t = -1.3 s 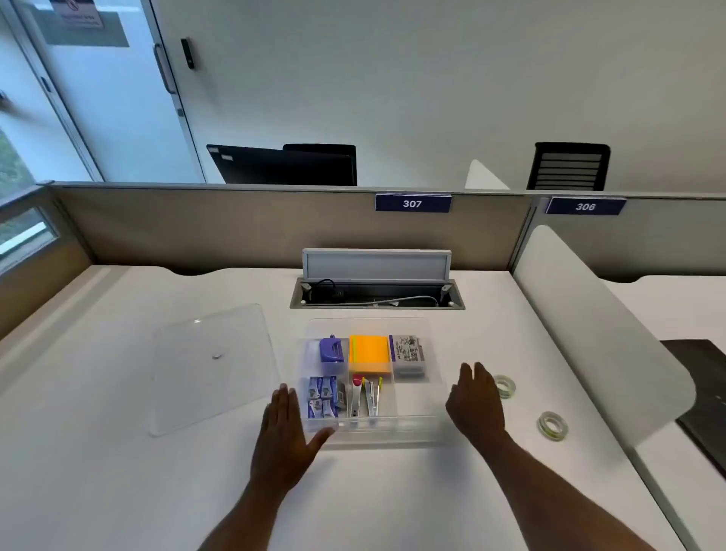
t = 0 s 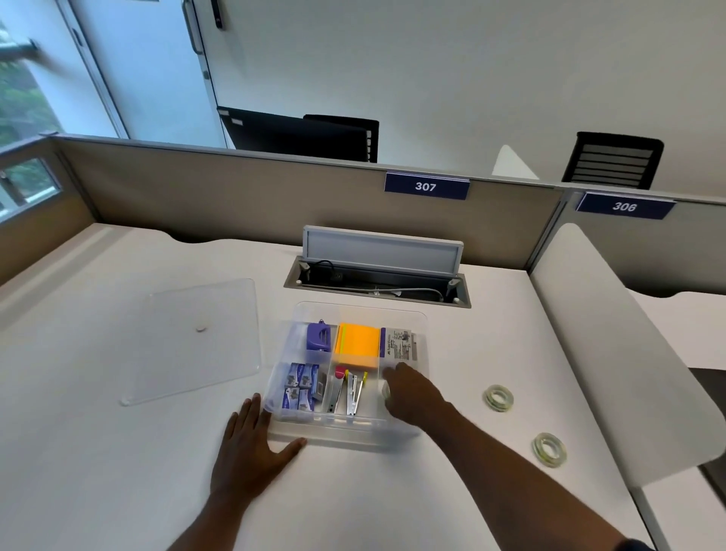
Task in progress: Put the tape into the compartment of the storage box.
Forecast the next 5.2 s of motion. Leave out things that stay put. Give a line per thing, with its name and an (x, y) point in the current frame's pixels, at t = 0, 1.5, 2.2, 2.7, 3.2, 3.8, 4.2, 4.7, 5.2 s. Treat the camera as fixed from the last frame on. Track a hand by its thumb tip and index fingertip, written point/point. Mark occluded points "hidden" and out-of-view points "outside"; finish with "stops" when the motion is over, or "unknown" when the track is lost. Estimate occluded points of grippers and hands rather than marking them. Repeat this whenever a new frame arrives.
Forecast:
clear tape roll: (498, 398) (398, 360) (404, 385) stops
clear tape roll: hidden (502, 492) (502, 492) (454, 433) (414, 383) (399, 412) stops
clear tape roll: (549, 449) (549, 449) (549, 449) (549, 449) (549, 449) (514, 435) (490, 425) (420, 371) (408, 400)
right hand: (388, 390)/(386, 372) (397, 372)/(393, 354) (478, 421)/(479, 415) (489, 448)/(492, 444) (409, 394)/(406, 378) (496, 427)/(529, 419) (511, 426)/(496, 431) (414, 386)/(421, 363) (415, 369)/(409, 363)

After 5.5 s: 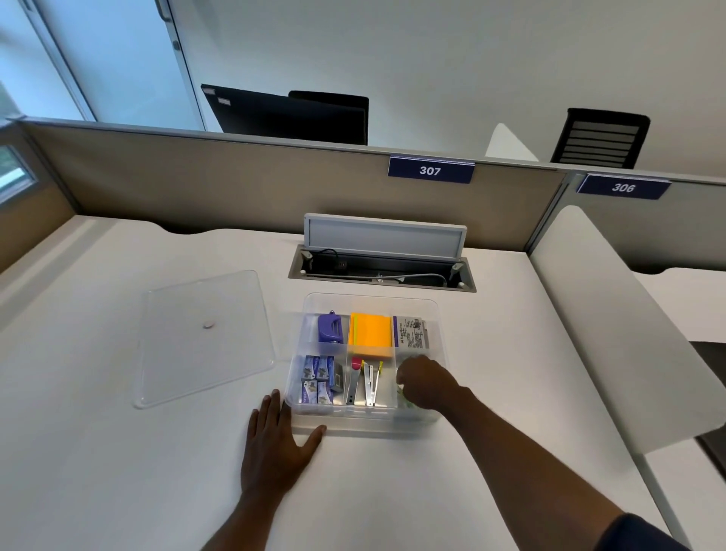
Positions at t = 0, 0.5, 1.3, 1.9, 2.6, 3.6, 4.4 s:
right hand: (405, 380)/(403, 376) (412, 383)/(406, 378) (412, 372)/(410, 368) (423, 365)/(420, 356) (414, 387)/(420, 369) (415, 389)/(424, 380) (416, 378)/(421, 371)

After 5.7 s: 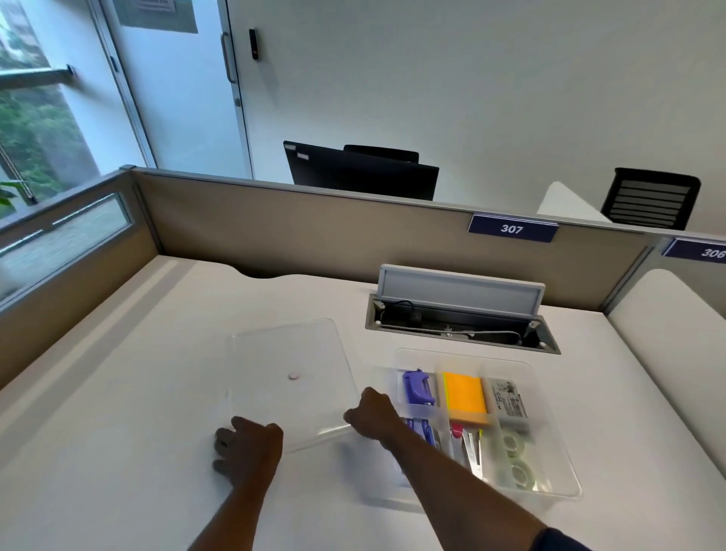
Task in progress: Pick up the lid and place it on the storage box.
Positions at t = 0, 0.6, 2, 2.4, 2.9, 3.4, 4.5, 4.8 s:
clear plastic lid: (292, 383) (295, 393) (473, 394) (484, 415) stops
left hand: (268, 435)/(245, 434) (255, 419)/(252, 427) (415, 367)/(373, 359) (409, 403)/(393, 393) (404, 408)/(392, 395) (397, 414)/(391, 398) (404, 417)/(394, 394) (404, 414)/(396, 393)
right hand: (351, 414)/(363, 404) (361, 402)/(358, 406) (542, 412)/(535, 410) (568, 420)/(557, 396) (557, 417)/(554, 395) (552, 423)/(553, 401) (558, 433)/(561, 409) (557, 433)/(561, 409)

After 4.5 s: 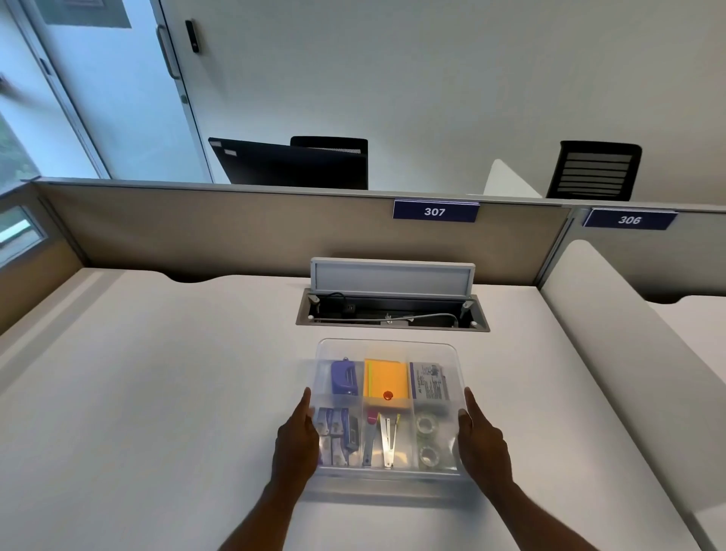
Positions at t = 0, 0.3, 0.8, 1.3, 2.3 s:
left hand: (311, 412)/(304, 389) (309, 409)/(305, 389) (310, 379)/(310, 392) (322, 342)/(323, 354) (339, 329)/(319, 314)
right hand: (464, 411)/(470, 387) (463, 411)/(470, 387) (470, 387)/(462, 388) (456, 346)/(452, 348) (419, 344)/(442, 326)

